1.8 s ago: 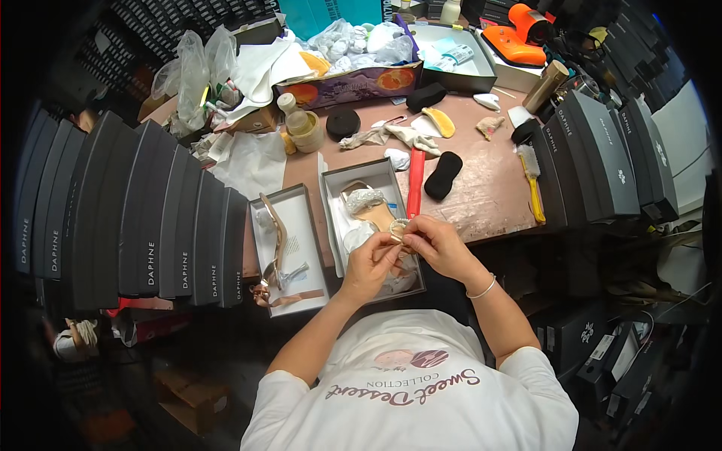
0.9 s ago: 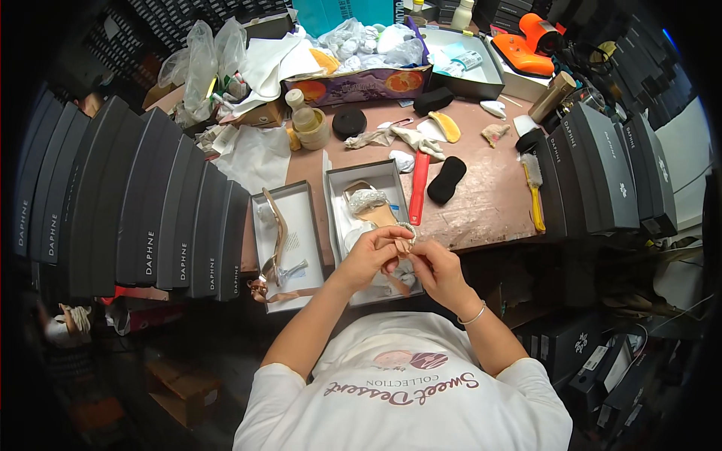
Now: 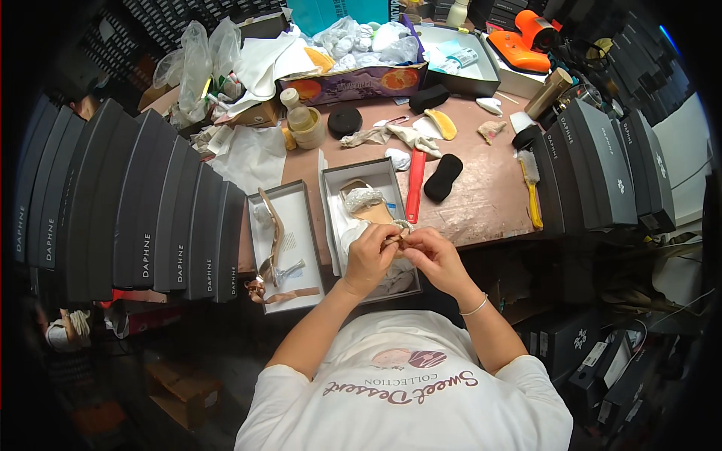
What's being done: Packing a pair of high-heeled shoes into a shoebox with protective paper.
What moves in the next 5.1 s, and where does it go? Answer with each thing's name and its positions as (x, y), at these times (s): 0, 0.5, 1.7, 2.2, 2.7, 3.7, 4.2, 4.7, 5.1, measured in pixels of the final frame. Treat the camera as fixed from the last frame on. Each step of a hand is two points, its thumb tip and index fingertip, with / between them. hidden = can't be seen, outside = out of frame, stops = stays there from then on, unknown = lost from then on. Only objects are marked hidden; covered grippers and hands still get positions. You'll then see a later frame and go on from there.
gold high-heeled sandal with ribbon: (274, 240) (274, 240) (274, 240) (274, 240) (274, 240) (281, 232) (270, 266) (336, 265) (344, 269)
small translucent protective wrap: (400, 276) (400, 276) (400, 276) (400, 276) (400, 276) (404, 276) (390, 283) (327, 303) (341, 316)
left hand: (396, 242)/(395, 230) (394, 254)/(395, 241) (385, 296)/(389, 283) (392, 249)/(391, 248) (352, 257)/(345, 239) (278, 231)/(291, 223) (268, 254)/(277, 241) (310, 241)/(350, 234) (323, 251)/(365, 251)
right hand: (408, 249)/(406, 242) (422, 241)/(420, 239) (420, 248)/(420, 248) (426, 241)/(424, 240) (454, 231)/(471, 199) (412, 276)/(407, 270) (410, 293)/(391, 274) (355, 307)/(333, 296) (363, 314)/(348, 309)

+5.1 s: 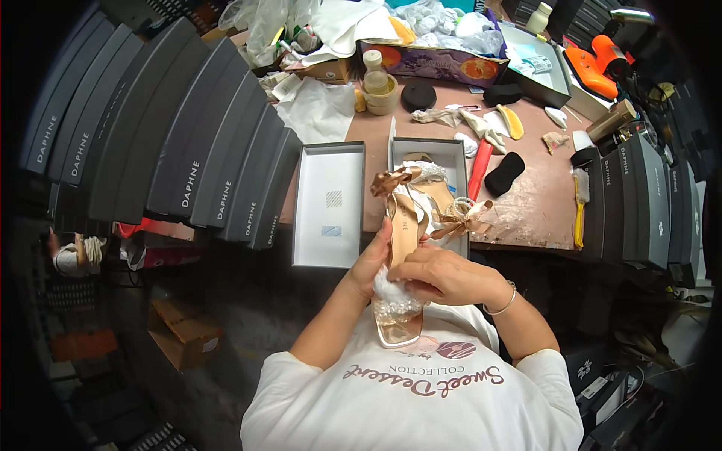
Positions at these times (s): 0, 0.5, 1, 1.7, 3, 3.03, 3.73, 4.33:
gold high-heeled sandal with ribbon: (403, 239) (392, 241) (386, 241) (430, 213) (418, 221) stops
small translucent protective wrap: (389, 286) (380, 290) (378, 299) (428, 171) (410, 193) stops
left hand: (382, 217)/(421, 227) (375, 210)/(414, 223) (369, 209)/(407, 222) (391, 257)/(396, 232) (415, 281)/(417, 251) (418, 278)/(421, 252) (415, 278)/(411, 276) (351, 272)/(373, 251)
right hand: (410, 289)/(397, 281) (391, 313)/(382, 272) (374, 329)/(377, 286) (451, 265)/(447, 262) (469, 277)/(465, 267) (465, 273)/(460, 263) (444, 255)/(440, 249) (441, 229)/(437, 213)

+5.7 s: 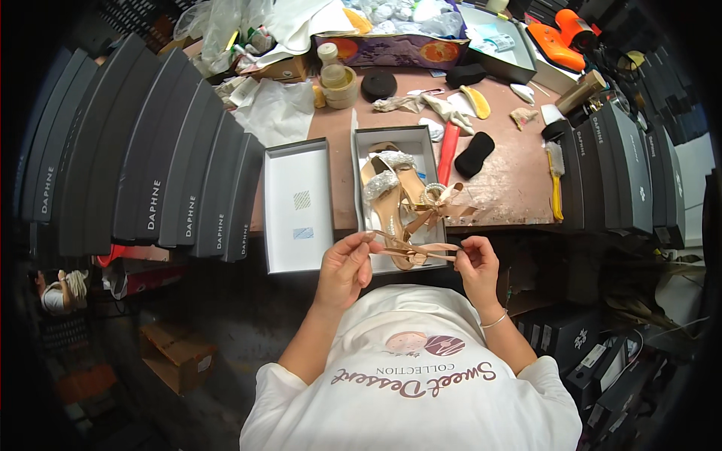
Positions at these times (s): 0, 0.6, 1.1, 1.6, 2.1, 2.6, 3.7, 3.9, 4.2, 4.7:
left hand: (361, 247)/(370, 234) (363, 242)/(370, 219) (386, 260)/(378, 239) (395, 275)/(385, 276) (366, 270)/(371, 277) (378, 300)/(370, 307) (400, 248)/(380, 225) (404, 251)/(394, 238) (406, 254)/(399, 244) (403, 255)/(396, 246)
right hand: (460, 251)/(464, 243) (401, 268)/(398, 234) (404, 264)/(408, 247) (403, 262)/(408, 244) (435, 260)/(439, 268) (416, 261)/(413, 238) (399, 235)/(393, 225) (396, 235)/(387, 225) (405, 243)/(410, 238) (407, 240)/(410, 231)

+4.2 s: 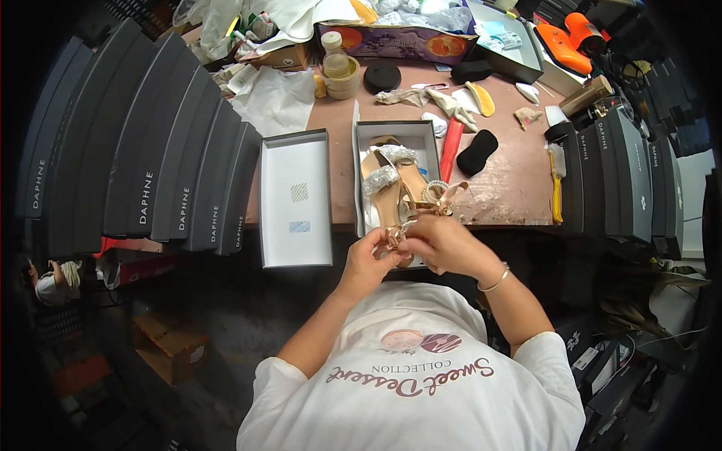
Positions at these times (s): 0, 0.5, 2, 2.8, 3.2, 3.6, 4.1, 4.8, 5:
left hand: (405, 252)/(398, 242) (402, 253)/(395, 243) (385, 246)/(381, 252) (394, 269)/(386, 259) (399, 267)/(401, 262) (393, 257)/(398, 253) (378, 273)/(377, 275) (405, 267)/(405, 250) (404, 271)/(405, 258)
right hand: (406, 241)/(410, 236) (407, 238)/(410, 229) (404, 248)/(410, 243) (409, 266)/(407, 255) (396, 263)/(396, 254) (399, 269)/(398, 245) (398, 270)/(403, 259) (395, 252)/(395, 244) (381, 259)/(378, 252)

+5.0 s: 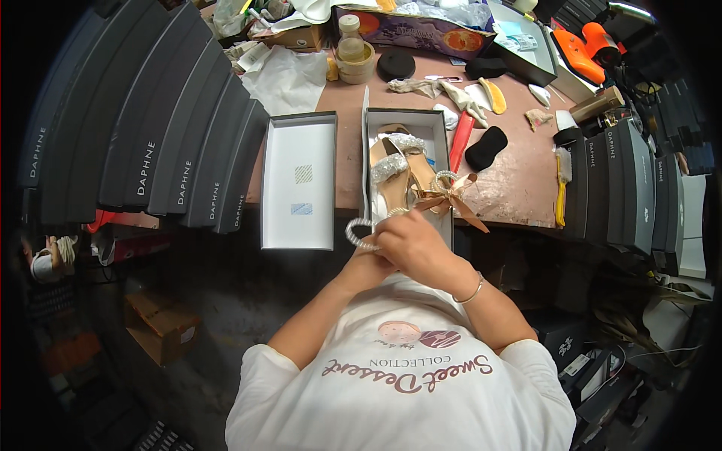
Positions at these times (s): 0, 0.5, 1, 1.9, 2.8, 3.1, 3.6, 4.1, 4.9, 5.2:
left hand: (407, 260)/(408, 247) (391, 231)/(397, 239) (397, 232)/(397, 235) (403, 243)/(405, 239) (415, 253)/(418, 244) (404, 264)/(400, 261) (404, 251)/(408, 251) (403, 252)/(408, 246) (388, 244)/(396, 255) (398, 250)/(399, 258)
right hand: (385, 246)/(382, 239) (408, 252)/(415, 243) (424, 247)/(429, 247) (411, 252)/(416, 243) (412, 241)/(411, 242) (417, 248)/(419, 242) (418, 259)/(419, 244) (417, 251)/(417, 242) (417, 250)/(418, 251) (413, 264)/(415, 246)

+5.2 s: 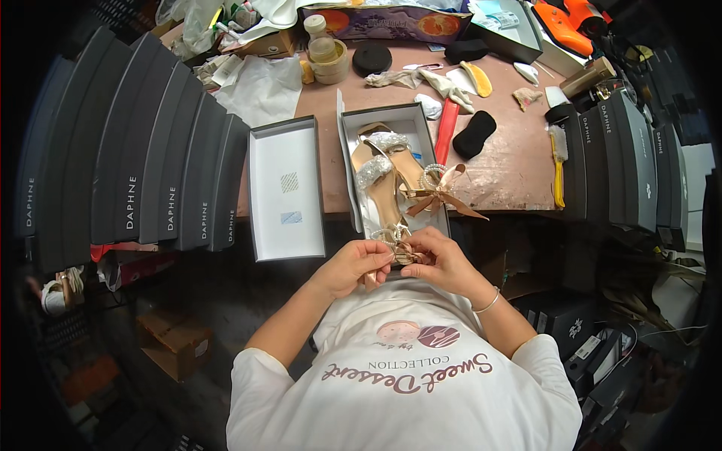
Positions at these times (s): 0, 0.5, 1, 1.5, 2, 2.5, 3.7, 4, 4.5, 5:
gold high-heeled sandal with ribbon: (384, 194) (383, 194) (384, 196) (386, 199) (393, 201) (389, 203) (390, 211) (390, 208) stops
left hand: (389, 252)/(391, 259) (367, 249)/(369, 249) (403, 268)/(392, 250) (391, 260)/(391, 247) (416, 234)/(421, 223) (399, 262)/(396, 241) (405, 313)/(405, 306) (393, 297)/(399, 289) (404, 269)/(416, 280) (403, 274)/(408, 275)
right hand: (405, 264)/(406, 246) (408, 258)/(408, 247) (425, 261)/(427, 254) (435, 270)/(437, 268) (445, 240)/(447, 236) (453, 276)/(448, 277) (410, 306)/(406, 299) (410, 302)/(403, 303) (429, 307)/(428, 304) (418, 283)/(416, 271)

